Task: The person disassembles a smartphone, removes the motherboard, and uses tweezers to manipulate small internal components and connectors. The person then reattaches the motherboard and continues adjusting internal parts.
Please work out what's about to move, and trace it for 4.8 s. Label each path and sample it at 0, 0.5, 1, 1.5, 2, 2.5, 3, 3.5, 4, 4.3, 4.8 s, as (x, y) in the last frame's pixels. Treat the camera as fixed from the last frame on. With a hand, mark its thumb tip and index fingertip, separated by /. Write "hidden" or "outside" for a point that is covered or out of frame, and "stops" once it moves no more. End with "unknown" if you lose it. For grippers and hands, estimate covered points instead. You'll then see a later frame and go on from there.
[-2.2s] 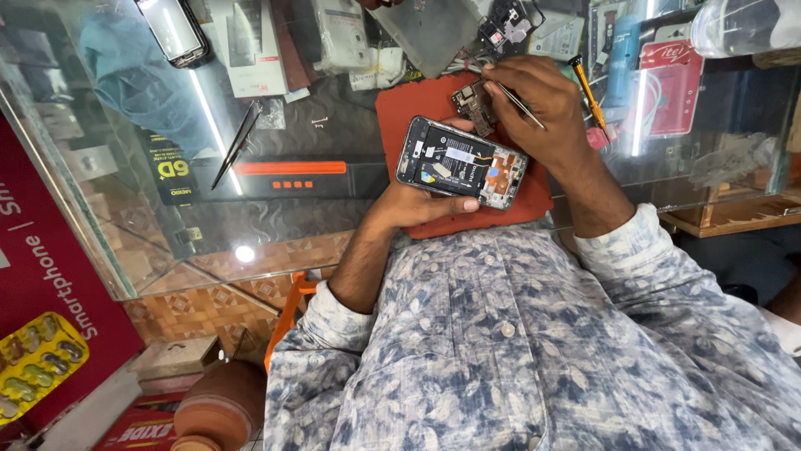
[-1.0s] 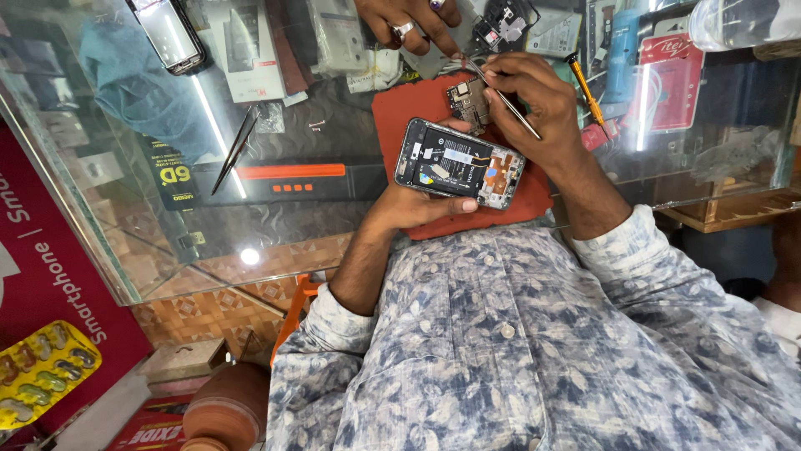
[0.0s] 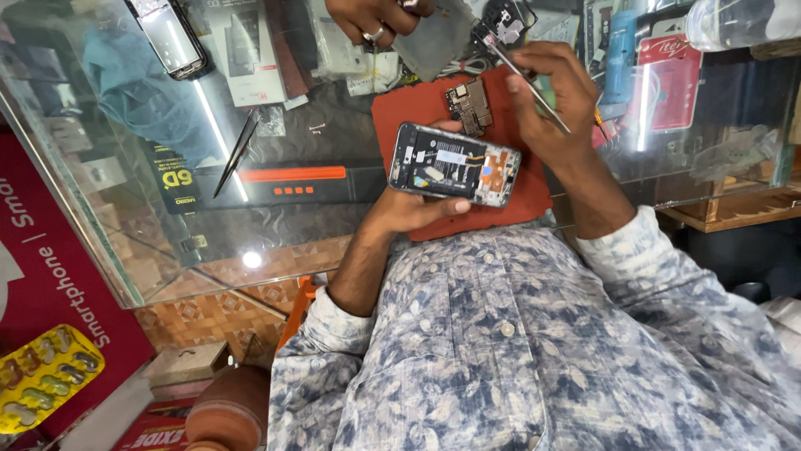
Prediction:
opened smartphone: (454, 165) (434, 176) (435, 172) (434, 185) (458, 177) (493, 227) (497, 232) (491, 233) (495, 227) (491, 228) (490, 222)
silver tweezers: (532, 90) (650, 74) (660, 48) (661, 83) stops
orange precision screwdriver: (598, 120) (598, 120) (598, 120) (564, 98) (638, 68) stops
left hand: (467, 205)/(452, 129) (447, 211)/(420, 139) (453, 210)/(409, 133) (396, 176)/(405, 156) (417, 224)/(440, 189) (455, 248)/(485, 234) (459, 261)/(487, 241) (461, 264)/(483, 246) (465, 262)/(484, 248) (453, 247)/(483, 233) (454, 246)/(480, 230)
right hand: (511, 75)/(519, 59) (636, 77)/(640, 54) (627, 90)/(641, 55) (573, 87)/(581, 83) (500, 155)/(500, 112) (550, 178)/(531, 142) (580, 181)/(540, 130) (550, 206)/(523, 137) (561, 193)/(533, 131) (562, 199)/(533, 129) (554, 199)/(526, 129)

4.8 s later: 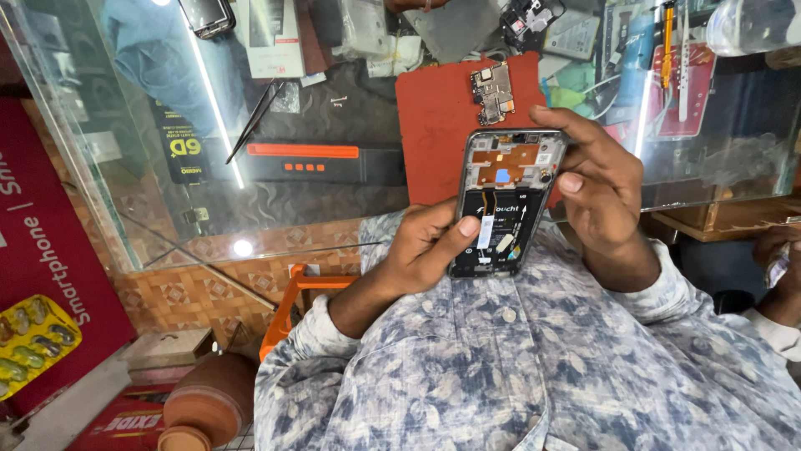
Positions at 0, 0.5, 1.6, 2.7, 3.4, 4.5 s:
opened smartphone: (504, 203) (493, 181) (481, 184) (477, 208) (493, 211) (484, 182)
silver tweezers: (685, 68) (685, 68) (698, 73) (668, 131) (586, 217) (590, 205)
left hand: (469, 224)/(492, 212) (463, 195)/(479, 196) (451, 187)/(465, 164) (472, 233)/(480, 138) (483, 234)/(508, 145) (494, 224)/(471, 120)
right hand: (570, 182)/(545, 113) (547, 158)/(535, 100) (697, 93)/(708, 73) (601, 134)/(620, 114) (520, 217)/(535, 196) (541, 207)/(548, 196)

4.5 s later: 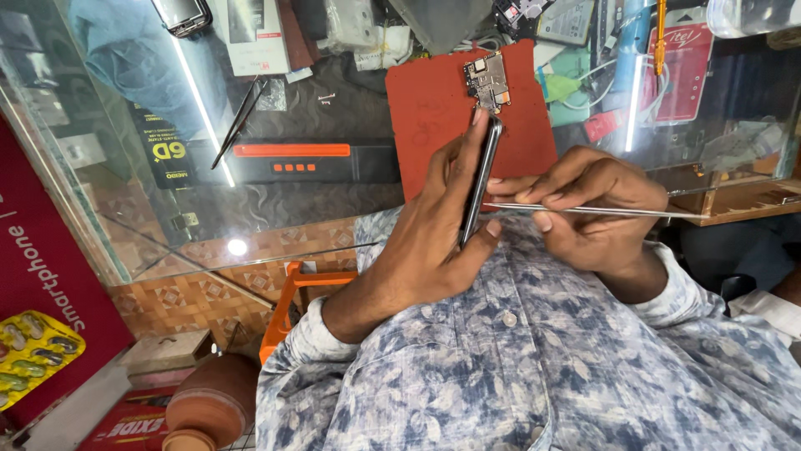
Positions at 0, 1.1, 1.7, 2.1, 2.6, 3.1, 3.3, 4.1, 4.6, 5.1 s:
opened smartphone: (481, 182) (452, 165) (457, 166) (455, 165) (459, 164) (459, 162) (458, 168) (430, 156) (420, 143) (415, 137)
silver tweezers: (595, 210) (561, 236) (573, 231) (558, 235) (577, 206) (573, 215) (574, 219) (685, 89) (671, 84) (665, 58)
left hand: (492, 224)/(466, 117) (469, 215)/(455, 107) (473, 214)/(458, 108) (472, 210)/(461, 108) (481, 208)/(454, 102) (475, 205)/(459, 103) (479, 207)/(459, 103) (420, 154)/(425, 108) (408, 138)/(407, 106) (413, 132)/(401, 101)
right hand: (541, 206)/(547, 195) (508, 209)/(518, 201) (515, 201)/(521, 193) (506, 199)/(519, 195) (514, 177)/(525, 170) (509, 177)/(520, 168) (509, 177)/(520, 171) (666, 65)/(672, 54) (650, 84)/(661, 46) (560, 97)/(577, 50)

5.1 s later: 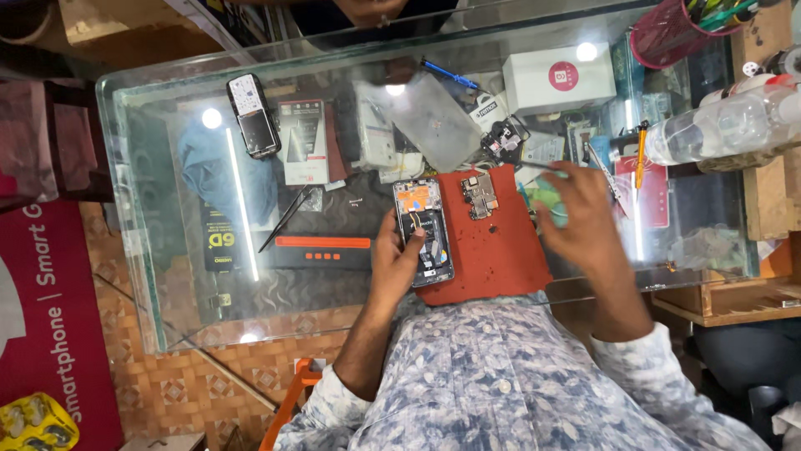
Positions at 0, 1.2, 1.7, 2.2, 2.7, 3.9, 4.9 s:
opened smartphone: (423, 232) (452, 231) (461, 224) (458, 225) (458, 222) (457, 231) (457, 231)
phone motherboard: (478, 195) (470, 196) (493, 176) (468, 199) (469, 199) (481, 207) (481, 207)
left hand: (422, 228)/(413, 204) (448, 223)/(433, 192) (475, 256)/(443, 198) (469, 257)/(454, 214) (472, 257)/(454, 224) (429, 17)/(423, 6) (527, 276)/(514, 313)
right hand: (537, 206)/(545, 174) (484, 209)/(483, 192) (501, 191)/(505, 182) (469, 224)/(465, 210) (475, 222)/(472, 209) (509, 204)/(509, 204) (542, 266)/(529, 237)

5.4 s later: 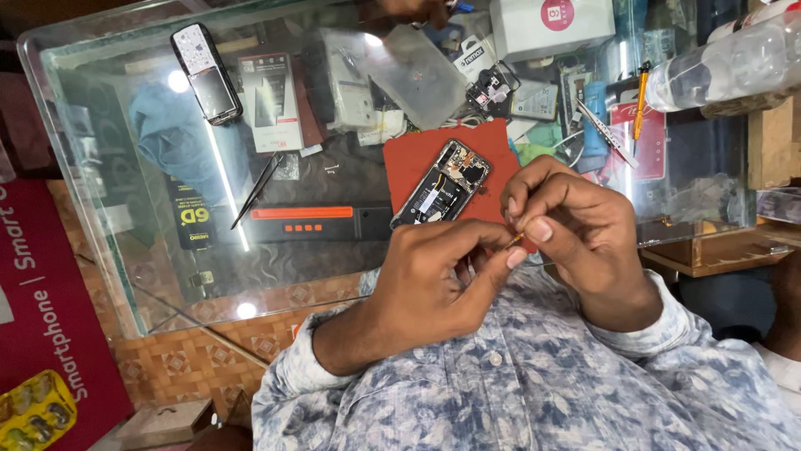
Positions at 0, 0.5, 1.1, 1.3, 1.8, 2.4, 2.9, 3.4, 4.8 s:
small flex cable strip: (516, 238) (531, 254) (528, 258) (537, 259) (540, 246) (557, 238) (564, 243) (566, 245) (554, 224)
left hand: (514, 255)/(508, 250) (520, 271)/(510, 262) (526, 273)/(516, 262) (525, 276)/(519, 263) (537, 274)/(521, 243) (534, 248)/(536, 231) (545, 254)/(546, 236) (554, 256)/(559, 240) (543, 235)/(546, 221)
right hand: (532, 223)/(527, 230) (546, 253)/(534, 244) (541, 257)/(537, 251) (543, 262)/(538, 255) (555, 230)/(550, 231) (582, 224)/(567, 226) (584, 227)/(577, 231) (579, 233)/(579, 231) (560, 212)/(565, 209)

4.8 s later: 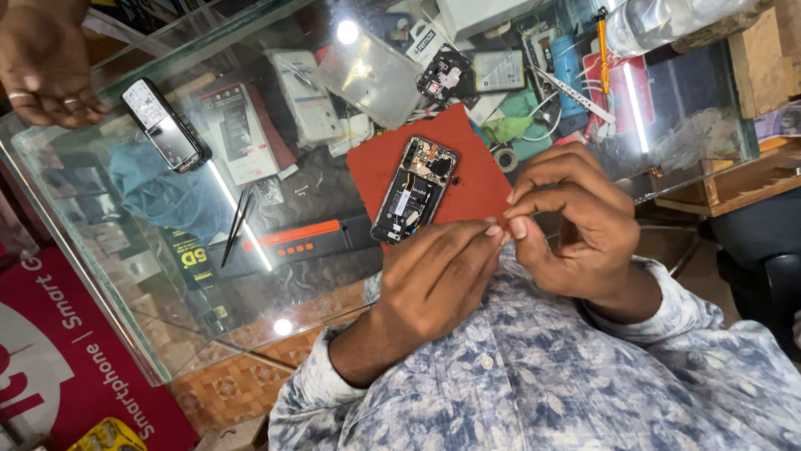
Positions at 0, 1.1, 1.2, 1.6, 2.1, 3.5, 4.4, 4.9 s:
small flex cable strip: (506, 225) (508, 239) (508, 237) (510, 233) stops
left hand: (497, 239)/(491, 228) (496, 246)/(493, 233) (504, 247)/(496, 233) (503, 247)/(500, 235) (501, 250)/(500, 232) (495, 249)/(500, 230) (502, 258)/(497, 246) (503, 252)/(501, 232)
right hand: (512, 210)/(516, 206) (521, 224)/(520, 217) (517, 224)/(521, 216) (516, 219)/(524, 215) (514, 225)/(523, 214) (514, 214)/(519, 216) (528, 229)/(527, 219) (517, 219)/(526, 215)

